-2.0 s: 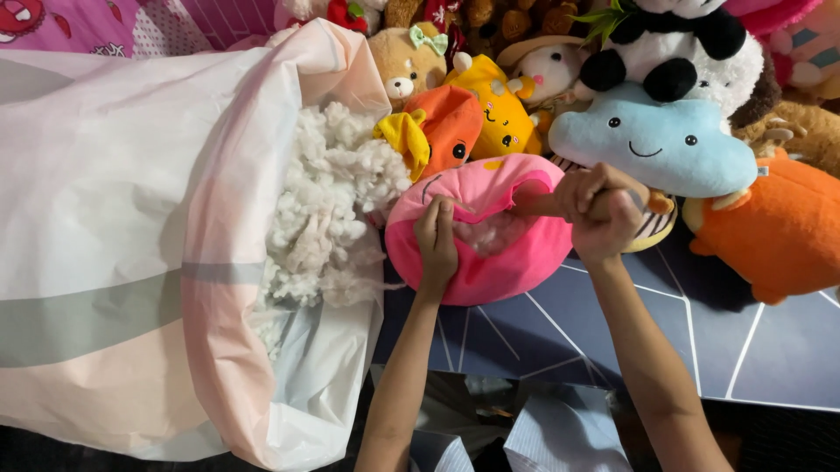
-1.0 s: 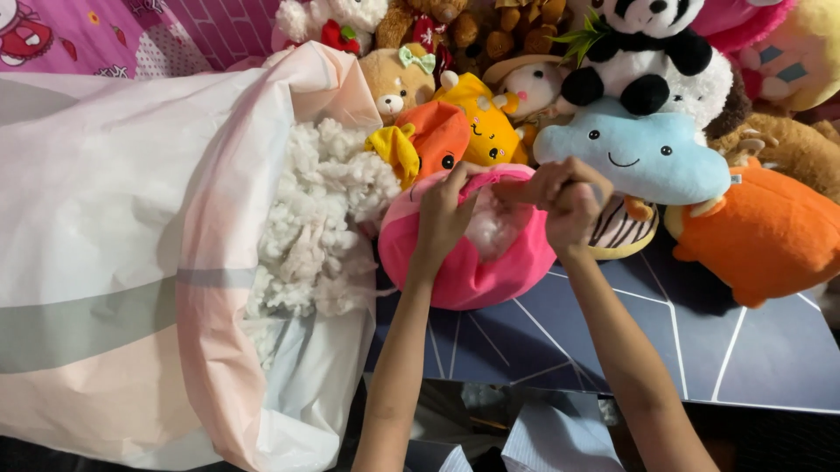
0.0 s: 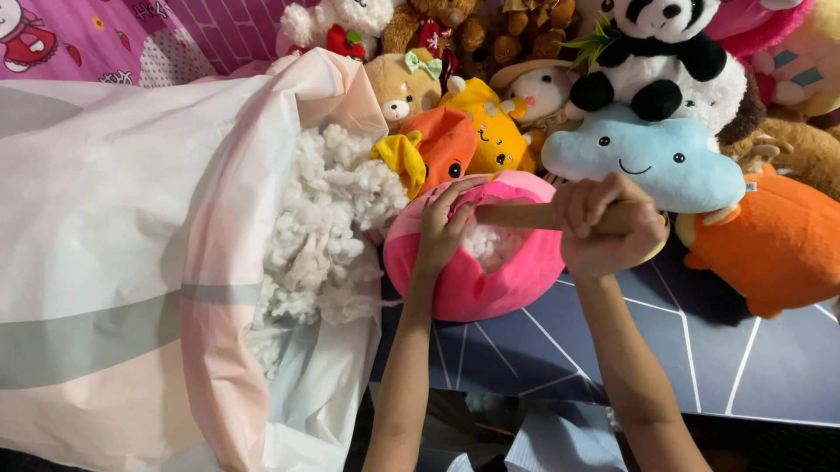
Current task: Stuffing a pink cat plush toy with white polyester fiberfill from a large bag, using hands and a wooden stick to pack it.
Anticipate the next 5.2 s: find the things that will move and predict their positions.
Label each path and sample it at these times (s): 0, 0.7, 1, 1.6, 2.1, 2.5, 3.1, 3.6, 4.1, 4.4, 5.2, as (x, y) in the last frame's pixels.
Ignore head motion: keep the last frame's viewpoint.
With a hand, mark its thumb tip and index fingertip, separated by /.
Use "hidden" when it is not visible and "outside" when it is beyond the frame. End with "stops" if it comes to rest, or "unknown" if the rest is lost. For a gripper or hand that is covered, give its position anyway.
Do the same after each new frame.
wooden stick: (558, 218) (523, 212) (583, 214) (559, 237) (556, 224) (571, 239) (558, 235) (540, 247) (566, 230) (545, 226) (532, 234)
left hand: (474, 195)/(489, 175) (478, 199)/(492, 183) (479, 201)/(494, 188) (484, 209)/(494, 200) (481, 209)/(490, 202) (484, 206)/(488, 200) (481, 203)/(486, 208) (481, 207)/(483, 215) (476, 200)/(482, 195) (479, 206)/(483, 211) (475, 203)/(482, 207)
right hand: (648, 207)/(595, 225) (562, 196)/(532, 215) (669, 212)/(617, 228) (561, 252)/(552, 253) (560, 231)/(548, 240) (593, 264)/(579, 272) (568, 242)/(557, 254) (537, 259)/(531, 256) (610, 260)/(573, 254) (550, 226)/(537, 239) (569, 240)/(538, 239)

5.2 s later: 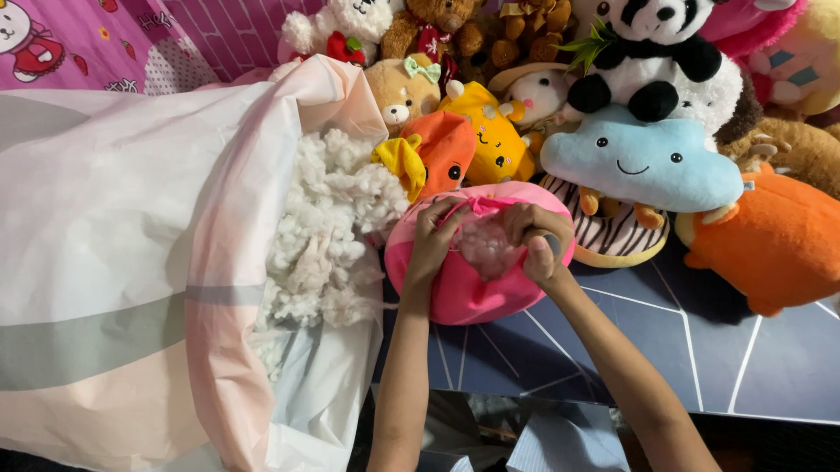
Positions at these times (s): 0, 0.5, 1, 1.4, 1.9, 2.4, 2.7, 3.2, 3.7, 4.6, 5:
wooden stick: (528, 235) (522, 231) (552, 232) (554, 231) (525, 226) (537, 224) (558, 221) (555, 229) (544, 240) (565, 285) (517, 271)
left hand: (471, 205)/(479, 209) (464, 203)/(475, 209) (480, 203)/(493, 202) (470, 207)/(482, 202) (465, 205)/(479, 199) (466, 203)/(480, 198) (463, 204)/(477, 196) (466, 204)/(478, 197) (467, 206)/(479, 198) (481, 281)/(492, 264) (454, 298)/(460, 294)
right hand: (563, 240)/(534, 240) (557, 241)/(527, 243) (555, 236)/(540, 246) (557, 214)/(541, 238) (574, 234)/(539, 240) (591, 229)/(556, 234) (624, 210)/(583, 226) (592, 209)/(563, 230) (544, 213)/(536, 242) (636, 289)/(590, 300) (558, 260)/(527, 276)

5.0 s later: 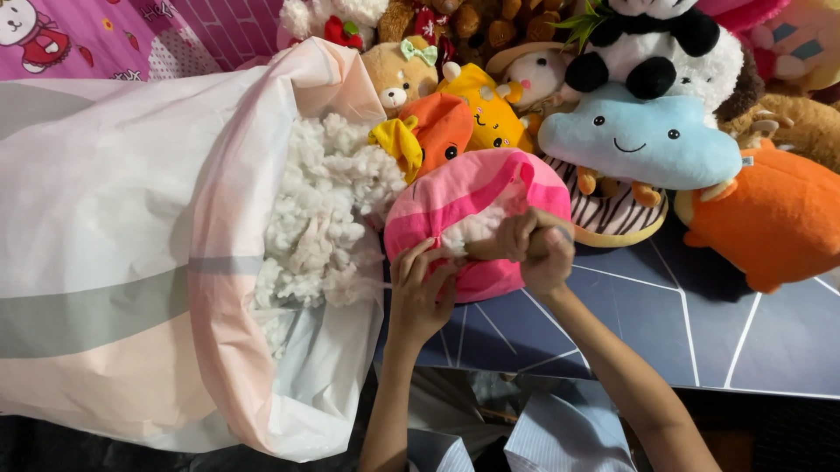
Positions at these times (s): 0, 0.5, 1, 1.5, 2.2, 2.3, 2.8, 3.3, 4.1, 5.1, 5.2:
wooden stick: (512, 245) (484, 252) (509, 239) (541, 238) (515, 232) (525, 232) (525, 250) (523, 242) (633, 222) (636, 272) (634, 279)
left hand: (452, 275)/(458, 272) (453, 276)/(465, 276) (458, 274)/(464, 276) (498, 286)/(483, 254) (502, 294)/(508, 293) (503, 297)/(506, 295) (507, 298)/(506, 299) (509, 299)/(504, 298) (467, 293)/(461, 261) (437, 285)/(396, 243) (437, 287)/(396, 246)
right hand: (551, 232)/(522, 251) (527, 237)/(497, 256) (560, 230)/(524, 245) (613, 233)/(571, 259) (534, 230)/(515, 241) (551, 231)/(528, 241) (538, 235)/(522, 256) (545, 231)/(525, 249) (759, 227)/(681, 233) (554, 290)/(571, 259) (556, 291)/(570, 258)

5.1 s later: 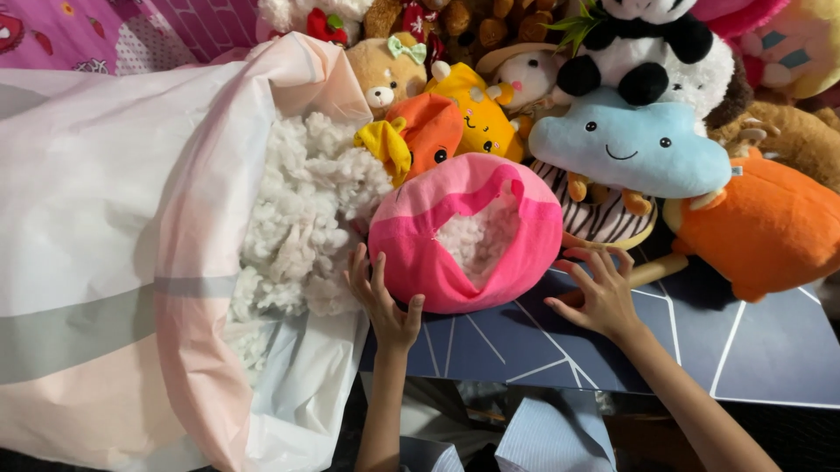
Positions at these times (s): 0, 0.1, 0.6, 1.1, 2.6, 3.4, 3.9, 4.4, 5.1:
clump of white fiberfill: hidden hidden hidden hidden hidden hidden hidden (327, 170) (425, 162)
left hand: (423, 297)/(381, 252) (423, 298)/(380, 255) (423, 333)/(372, 295) (361, 399)/(309, 369) (304, 419)/(257, 389) (300, 395)/(262, 366) (303, 372)/(259, 345) (295, 367)/(260, 337) (308, 368)/(272, 330)
right hand: (543, 300)/(559, 268) (544, 300)/(559, 266) (545, 301)/(559, 265) (484, 375)/(478, 355) (296, 331)/(268, 322) (285, 337)/(260, 308) (360, 228)/(318, 177) (341, 192)/(317, 178) (444, 184)/(432, 149)

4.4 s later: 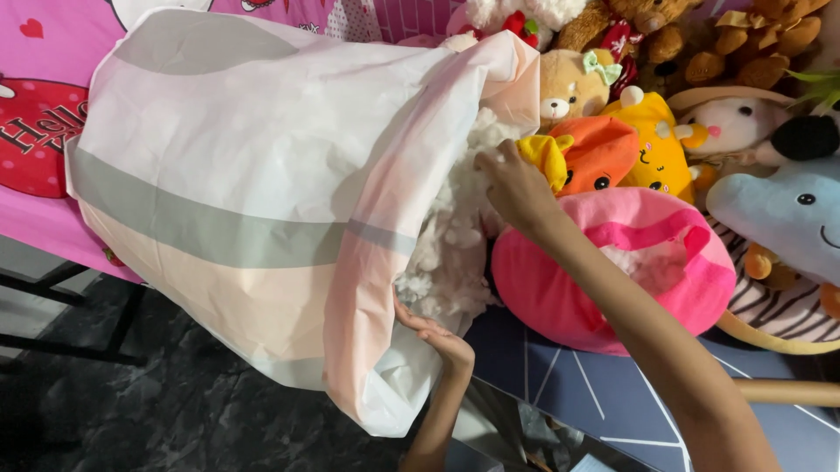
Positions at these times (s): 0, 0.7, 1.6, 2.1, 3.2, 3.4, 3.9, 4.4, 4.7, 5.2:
clump of white fiberfill: (491, 164) (624, 183) (661, 254) (670, 270) (632, 259) (633, 268) (670, 268) (677, 265) (663, 270) (661, 270)
left hand: (416, 334)/(388, 296) (435, 340)/(410, 294) (641, 277)/(645, 256) (668, 293)/(642, 273) (618, 256)/(623, 232) (616, 255)/(615, 254) (651, 266)/(649, 264) (666, 287)/(651, 280) (665, 291)/(674, 263) (651, 286)/(649, 267)
right hand: (495, 188)/(479, 169) (637, 211)/(643, 172) (670, 282)/(684, 252) (697, 293)/(704, 289) (674, 245)/(674, 238) (676, 277)/(663, 243) (701, 291)/(712, 296) (727, 293)/(749, 285) (693, 279)/(692, 275) (699, 288)/(714, 291)

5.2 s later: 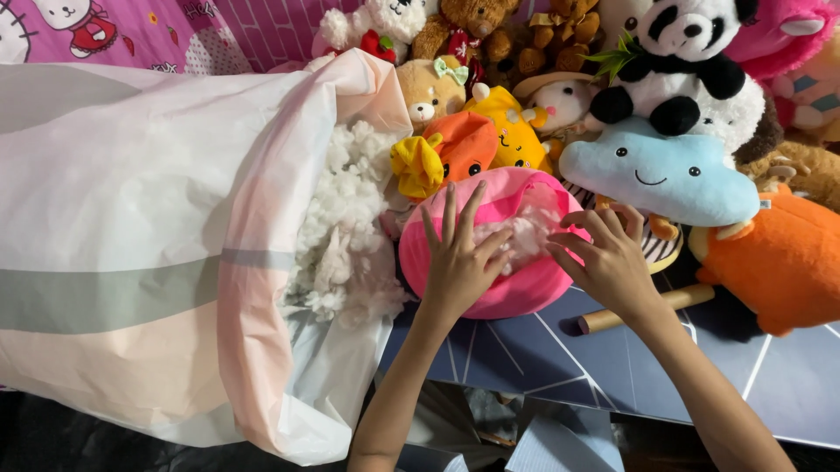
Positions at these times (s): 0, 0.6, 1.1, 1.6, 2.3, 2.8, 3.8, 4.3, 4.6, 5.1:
clump of white fiberfill: (522, 236) (508, 239) stops
clump of white fiberfill: hidden hidden hidden hidden hidden hidden (365, 226) (356, 261) (360, 257) (393, 219)
left hand: (515, 250)/(509, 235) (498, 263)/(488, 231) (392, 325)/(315, 286) (344, 357)/(287, 338) (341, 340)/(313, 294) (333, 304)/(311, 282) (357, 277)/(326, 252) (337, 270)/(337, 250) (340, 276)/(338, 252) (360, 273)/(341, 253)
right hand: (547, 243)/(560, 242) (514, 256)/(527, 239) (494, 289)/(479, 245) (352, 256)/(369, 192) (339, 255)/(339, 234) (356, 242)/(351, 225) (367, 234)/(356, 214) (358, 257)/(346, 258) (366, 255)/(354, 245) (403, 242)/(389, 211)

